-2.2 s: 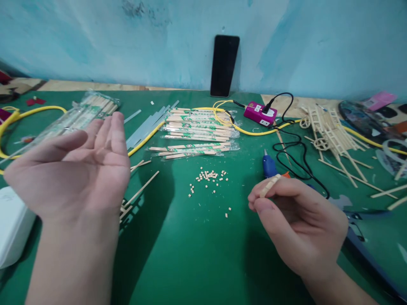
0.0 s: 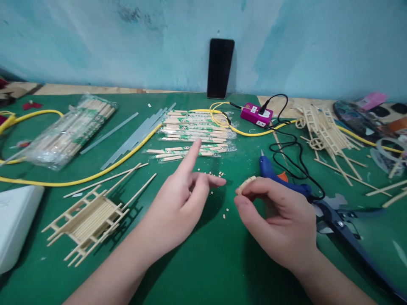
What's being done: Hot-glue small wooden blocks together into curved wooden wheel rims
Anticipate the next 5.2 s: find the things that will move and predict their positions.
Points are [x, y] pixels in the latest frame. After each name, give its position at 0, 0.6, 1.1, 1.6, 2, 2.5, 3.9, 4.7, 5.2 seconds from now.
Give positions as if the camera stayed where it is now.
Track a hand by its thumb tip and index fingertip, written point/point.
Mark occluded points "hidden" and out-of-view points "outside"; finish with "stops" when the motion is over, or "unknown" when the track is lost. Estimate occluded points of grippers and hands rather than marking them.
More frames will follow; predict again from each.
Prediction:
curved rim piece of glued wooden blocks: [246, 183] [245, 183] [246, 183] [246, 185] [242, 195] [237, 200] [230, 204] [220, 254] [201, 248]
left hand: [210, 176]/[197, 139] [206, 178]/[205, 138] [190, 161]/[201, 151] [201, 188]/[212, 160] [233, 204]/[238, 193] [231, 204]/[240, 204] [229, 206]/[239, 209] [229, 261]/[223, 228] unknown
right hand: [239, 197]/[241, 204] [238, 196]/[241, 203] [238, 197]/[242, 204] [238, 197]/[241, 205] [234, 202]/[233, 204] [232, 207]/[227, 210] [243, 209]/[238, 207] [231, 236]/[224, 229] [231, 248]/[223, 236]

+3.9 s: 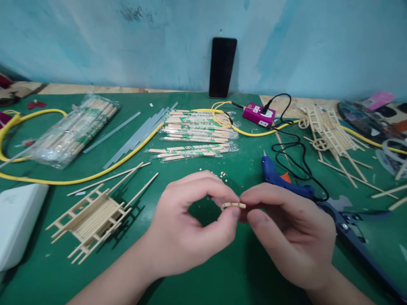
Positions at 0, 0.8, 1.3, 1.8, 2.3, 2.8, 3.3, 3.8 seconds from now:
curved rim piece of glued wooden blocks: [233, 205] [223, 255] [204, 248] [189, 243] [177, 238] [176, 234] [175, 231] [176, 228]
left hand: [232, 207]/[243, 210] [232, 263]/[227, 229] unknown
right hand: [247, 210]/[243, 208] [235, 238]/[228, 230] [234, 250]/[226, 236] [226, 240]/[222, 226] [182, 131]/[184, 119] [160, 125]/[161, 119] [166, 135]/[166, 129] [163, 138]/[161, 130]

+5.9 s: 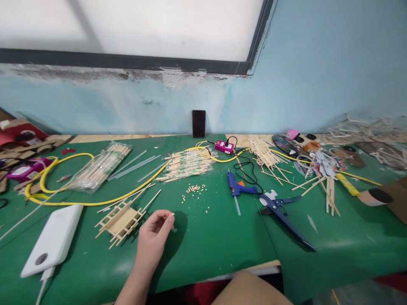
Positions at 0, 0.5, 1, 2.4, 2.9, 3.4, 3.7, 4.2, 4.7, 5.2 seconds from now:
curved rim piece of glued wooden blocks: [172, 215] [172, 216] [185, 180] [177, 176] [175, 175] [173, 176] [173, 175] [180, 177] [185, 177] [185, 177]
left hand: [174, 214]/[172, 218] [177, 214]/[172, 218] [189, 183]/[185, 184] [180, 172]/[181, 177] [177, 170]/[179, 174] [176, 170]/[176, 176] [177, 170]/[178, 174] [181, 173]/[182, 177] [187, 175]/[187, 179] [187, 175]/[187, 180]

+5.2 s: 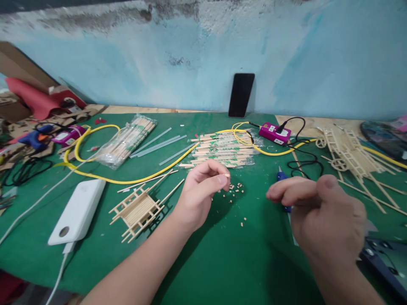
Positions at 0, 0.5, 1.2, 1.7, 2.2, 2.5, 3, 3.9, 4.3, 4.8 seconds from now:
curved rim piece of glued wooden blocks: [226, 176] [238, 187] [239, 192] [243, 198] [246, 194] [262, 210] [261, 206] [243, 198] [197, 173] [228, 194]
left hand: [230, 175]/[228, 181] [246, 186]/[246, 192] [241, 195]/[247, 196] [247, 201]/[255, 204] [257, 198]/[248, 200] [276, 221]/[264, 217] [277, 219]/[262, 213] [254, 204]/[248, 203] [206, 169]/[193, 178] [237, 193]/[230, 197]
right hand: [311, 174]/[287, 204] [317, 184]/[286, 174] [255, 199]/[251, 188] [251, 200]/[246, 200] [298, 185]/[302, 187] [306, 179]/[302, 182] [295, 173]/[290, 178] [295, 167]/[283, 179] [259, 210]/[266, 222] [272, 179]/[281, 162]

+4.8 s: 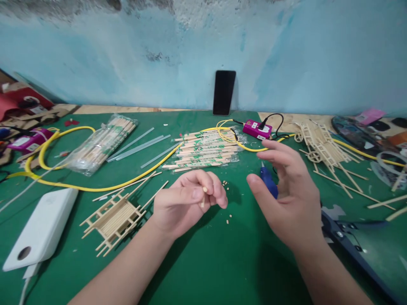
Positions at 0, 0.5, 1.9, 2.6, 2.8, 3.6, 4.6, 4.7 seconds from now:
curved rim piece of glued wooden blocks: [203, 196] [228, 216] [222, 185] [228, 188] [226, 186] [195, 162] [225, 191] [223, 190]
left hand: [211, 194]/[207, 198] [235, 224]/[232, 219] [222, 185]/[226, 182] [234, 192]/[234, 189] [233, 189]/[231, 188] [201, 162]/[196, 164] [228, 192]/[229, 194] [227, 191]/[227, 194]
right hand: [250, 176]/[256, 159] [231, 195]/[229, 205] [238, 198]/[236, 173] [223, 195]/[216, 204] [225, 198]/[223, 212] [214, 224]/[204, 233] [236, 197]/[229, 192] [237, 198]/[228, 193]

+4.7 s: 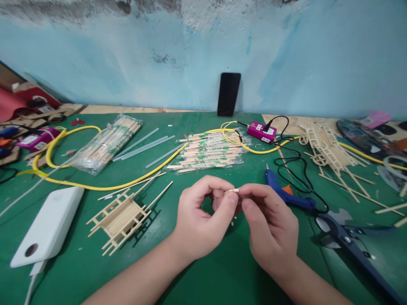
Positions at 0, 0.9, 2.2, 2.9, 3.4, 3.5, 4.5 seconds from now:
curved rim piece of glued wooden blocks: [231, 191] [234, 199] [239, 207] [244, 208] [237, 207] [237, 207] [230, 205]
left hand: [235, 192]/[236, 195] [234, 201]/[241, 201] [241, 209]/[252, 206] [238, 208]/[253, 212] [237, 206]/[248, 210] [237, 208]/[249, 212] [234, 210]/[236, 213]
right hand: [244, 199]/[236, 194] [246, 207]/[242, 197] [248, 210]/[244, 211] [247, 209]/[244, 212] [246, 207]/[241, 211] [246, 207]/[241, 211] [240, 211]/[235, 209]

